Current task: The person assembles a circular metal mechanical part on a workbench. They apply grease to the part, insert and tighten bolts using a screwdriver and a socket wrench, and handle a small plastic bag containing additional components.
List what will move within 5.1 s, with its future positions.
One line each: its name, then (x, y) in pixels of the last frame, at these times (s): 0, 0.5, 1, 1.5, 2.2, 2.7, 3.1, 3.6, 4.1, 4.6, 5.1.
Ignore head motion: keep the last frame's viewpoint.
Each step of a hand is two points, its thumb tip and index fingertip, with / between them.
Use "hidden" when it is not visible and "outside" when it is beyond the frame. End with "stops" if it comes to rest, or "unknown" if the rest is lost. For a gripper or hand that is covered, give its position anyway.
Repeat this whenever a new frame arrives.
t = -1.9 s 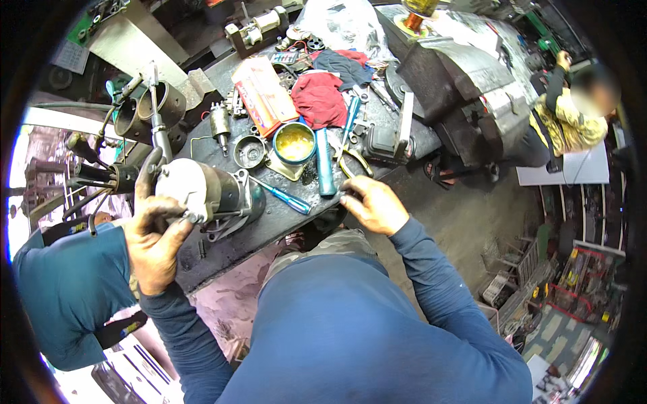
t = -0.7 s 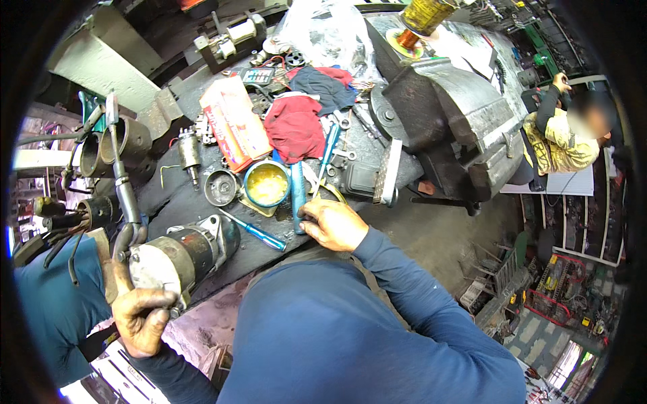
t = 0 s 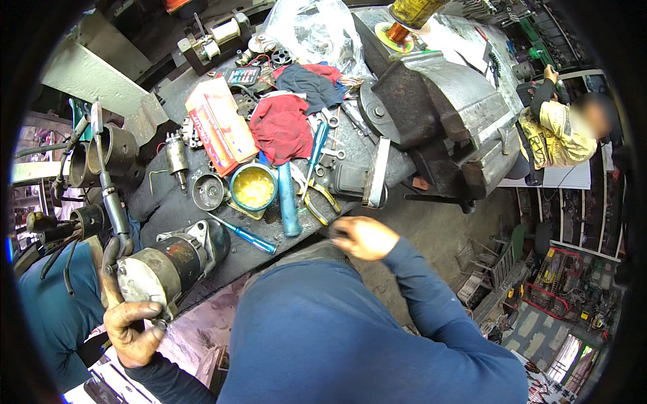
starter motor with silver end cap: (170, 266) (169, 268) (169, 268) (170, 269) (162, 279) (155, 282) (154, 277) (151, 283) (151, 276) stops
blue-handled screwdriver: (247, 235) (247, 235) (247, 235) (247, 235) (247, 235) (250, 222) hidden outside (69, 359) outside outside
left hand: (164, 328)/(150, 308) (160, 317)/(144, 306) (159, 325)/(144, 309) (158, 324)/(146, 311) (169, 310)/(158, 285) (180, 306)/(158, 276) (183, 297)/(161, 274) (182, 301)/(163, 280) (182, 296)/(165, 275) stops
right hand: (335, 244)/(336, 234) (366, 131)/(358, 123) (361, 118)/(357, 119) (363, 124)/(358, 121) (300, 257)/(301, 245) (260, 231)/(267, 216) unknown

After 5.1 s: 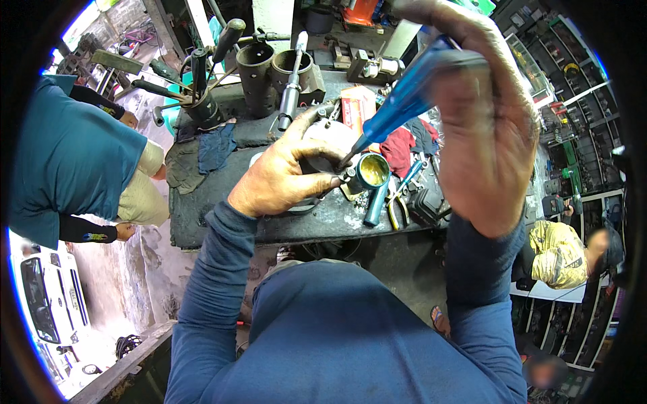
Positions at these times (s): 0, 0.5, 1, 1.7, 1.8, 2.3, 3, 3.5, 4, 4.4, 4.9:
blue-handled screwdriver: (402, 103) (401, 114) (397, 100) (395, 112) (388, 102) (390, 112) (394, 115) (369, 111) (364, 118) (316, 106) (322, 112)
left hand: (333, 183)/(344, 156) (335, 184)/(343, 158) (337, 183)/(349, 150) (327, 184)/(344, 143) (318, 181)/(342, 133) (316, 182)/(339, 128) (318, 183)/(337, 128) (322, 183)/(339, 129) (350, 186)/(352, 138) (357, 180)/(355, 161) (359, 185)/(358, 166)
right hand: (412, 57)/outside (401, 87)/(416, 17) (358, 12)/outside (385, 75)/(382, 1) (385, 25)/outside (384, 75)/(417, 43) (413, 120)/(383, 30) (420, 128)/(374, 35) (414, 106)/(398, 66) (517, 86)/(487, 48) (498, 78)/(476, 114)

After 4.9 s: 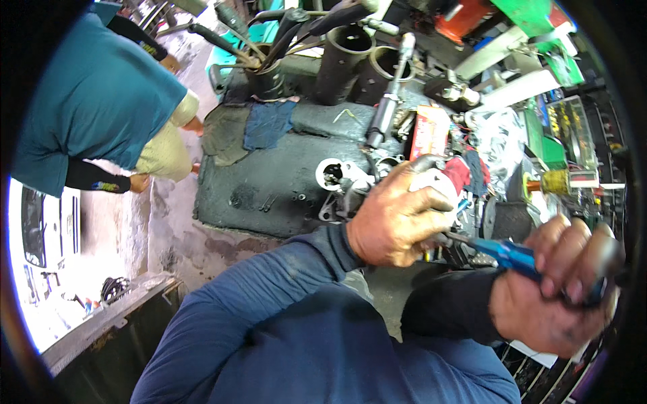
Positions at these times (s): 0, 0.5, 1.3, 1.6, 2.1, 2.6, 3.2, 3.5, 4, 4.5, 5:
starter motor with silver end cap: (414, 197) (415, 198) (421, 207) (419, 201) (414, 199) (414, 198) (416, 198) (419, 200) (398, 201) (377, 201) (396, 207)
blue-handled screwdriver: (511, 257) (496, 261) (540, 207) (536, 178) (520, 159) (519, 149) (531, 177) (536, 200) (503, 196) (494, 195) (490, 195)
left hand: (433, 239)/(442, 223) (430, 240)/(442, 226) (432, 230)/(431, 152) (439, 218)/(436, 133) (427, 204)/(432, 158) (428, 204)/(431, 160) (430, 207)/(431, 163) (438, 185)/(432, 152) (373, 164)/(376, 138) (392, 147)/(391, 133) (395, 154)/(391, 145)
right hand: (604, 302)/(580, 300) (583, 340)/(577, 345) unknown

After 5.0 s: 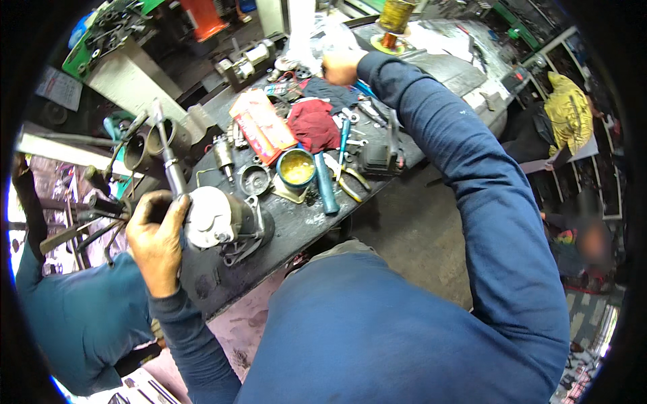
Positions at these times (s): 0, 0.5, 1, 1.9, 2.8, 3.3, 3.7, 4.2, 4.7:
starter motor with silver end cap: (228, 219) (216, 219) (229, 206) (227, 219) (221, 234) (219, 226) (217, 224) (209, 228) (211, 217)
blue-handled screwdriver: (364, 89) (360, 96) (355, 103) stops
left hand: (182, 199)/(176, 198) (206, 214)/(173, 165) (203, 231)/(227, 167) (217, 237)/(205, 159) (229, 242)/(163, 209) (254, 206)/(188, 190) (248, 207)/(189, 183) (202, 211)/(186, 189) (210, 216)/(186, 193)
right hand: (329, 72)/(334, 69) (307, 176)/(286, 159) (230, 240)/(239, 178) (241, 198)/(227, 182) (237, 201)/(208, 192) (228, 226)/(215, 221) (245, 221)/(220, 218) (220, 253)/(205, 235) (220, 242)/(215, 222)

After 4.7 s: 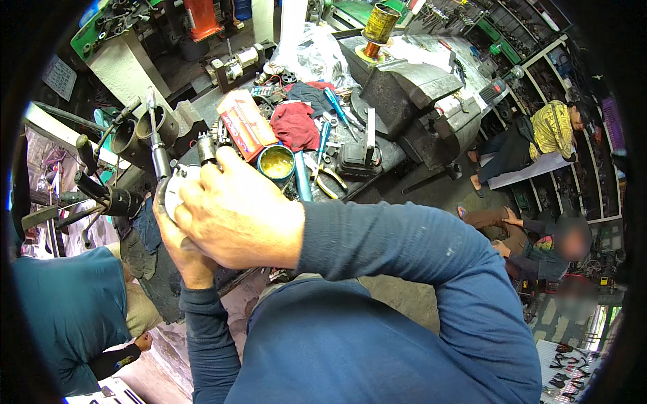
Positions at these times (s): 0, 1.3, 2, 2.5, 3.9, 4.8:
left hand: (191, 202)/(170, 178) (176, 200)/(167, 179) (198, 197)/(166, 177) (232, 199)/(175, 178) (237, 202)/(177, 175) (223, 209)/(168, 180)
right hand: (198, 225)/(196, 206) (208, 235)/(210, 217) (193, 228)/(195, 210) (211, 210)/(223, 190) (171, 177)/(185, 151) (183, 182)/(189, 174)

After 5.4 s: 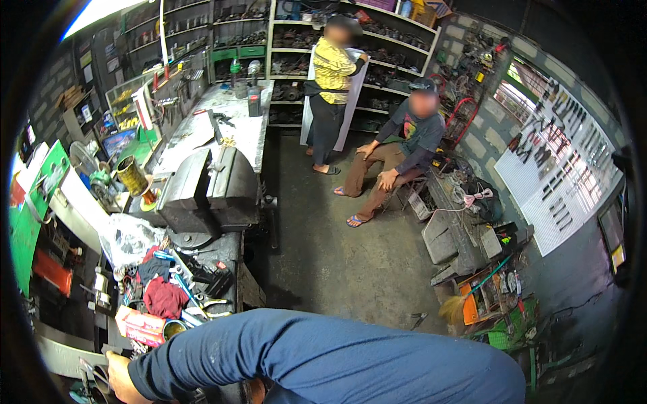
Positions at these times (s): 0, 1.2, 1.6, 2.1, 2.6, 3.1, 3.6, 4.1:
right hand: (134, 396)/(127, 385) (135, 395)/(128, 386) (136, 401)/(128, 392) (143, 399)/(137, 392) (142, 398)/(137, 390) (145, 401)/(143, 392) (141, 400)/(133, 390) outside/(141, 397)

